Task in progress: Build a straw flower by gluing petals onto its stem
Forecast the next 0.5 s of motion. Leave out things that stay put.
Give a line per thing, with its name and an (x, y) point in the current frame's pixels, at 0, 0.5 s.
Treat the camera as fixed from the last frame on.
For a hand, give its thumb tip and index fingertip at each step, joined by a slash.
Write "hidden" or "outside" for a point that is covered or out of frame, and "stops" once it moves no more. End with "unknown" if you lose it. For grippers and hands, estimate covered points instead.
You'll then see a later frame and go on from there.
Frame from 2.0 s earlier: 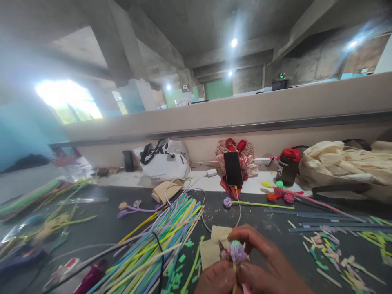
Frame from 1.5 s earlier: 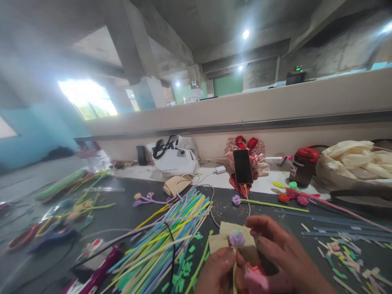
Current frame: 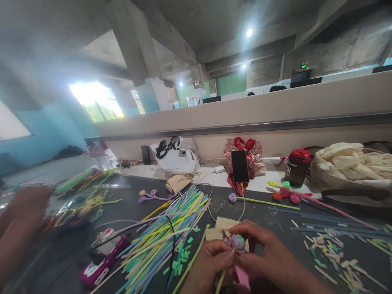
right hand: (237, 258)/(229, 242) (242, 225)/(236, 225)

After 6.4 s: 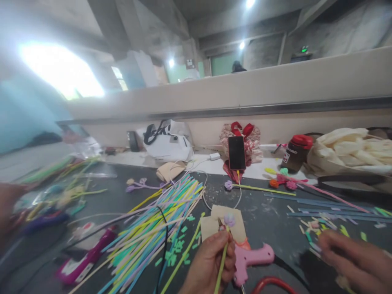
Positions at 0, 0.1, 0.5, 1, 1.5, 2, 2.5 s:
purple straw flower on a green stem: (228, 231) (227, 229) (222, 223) (221, 221) (214, 219) stops
small lilac straw petal piece: hidden hidden (228, 242) (227, 233) (221, 230) (221, 232) hidden
left hand: (229, 232)/(231, 242) (228, 230)/(231, 241) (219, 226)/(228, 238) (219, 227)/(226, 232) (216, 223)/(219, 236) (218, 225)/(222, 239) (218, 223)/(222, 241)

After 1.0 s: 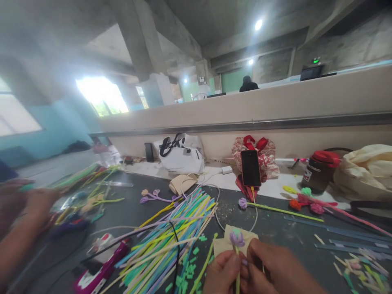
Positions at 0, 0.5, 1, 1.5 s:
purple straw flower on a green stem: (237, 247) (230, 243) stops
small lilac straw petal piece: (245, 263) (238, 258) (239, 261) hidden
left hand: (236, 254)/(243, 261) (233, 250)/(235, 264) (234, 252)/(239, 269) (235, 249)/(239, 272)
right hand: (247, 267)/(253, 277) (238, 260)/(240, 274) (240, 259)/(243, 274) (245, 264)/(240, 269)

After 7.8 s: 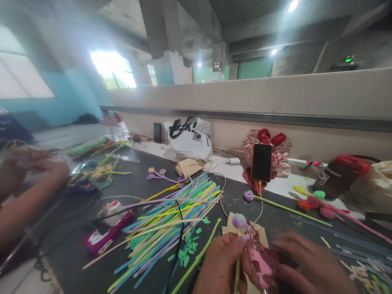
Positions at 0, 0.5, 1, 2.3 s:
purple straw flower on a green stem: (239, 229) (247, 236) (255, 248) (271, 273)
light pink hot glue gun: (260, 261) (265, 263) (272, 265) (272, 265)
small lilac straw petal piece: (246, 238) (254, 248) (270, 250) hidden
left hand: (242, 235)/(245, 258) (247, 245)/(247, 259) (257, 255)/(257, 279) (269, 288)/outside
right hand: (277, 268)/(270, 254) (262, 250)/(257, 251) (278, 248)/(276, 260) (277, 263)/(283, 275)

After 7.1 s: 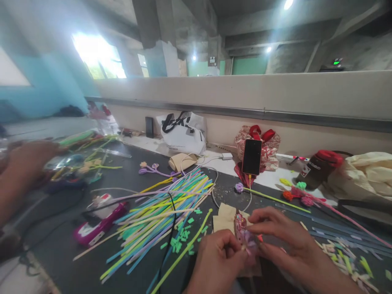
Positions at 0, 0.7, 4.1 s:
purple straw flower on a green stem: (246, 243) (246, 245) (265, 257)
left hand: (246, 256)/(240, 263) (246, 256)/(241, 264) (261, 265)/(263, 282)
right hand: (262, 244)/(249, 235) (258, 251)/(247, 246) (275, 277)/(255, 235)

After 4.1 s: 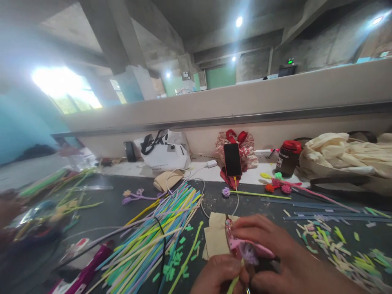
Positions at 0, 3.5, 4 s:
right hand: (256, 273)/(232, 238) (375, 270)/(370, 276) (371, 262)/(364, 267)

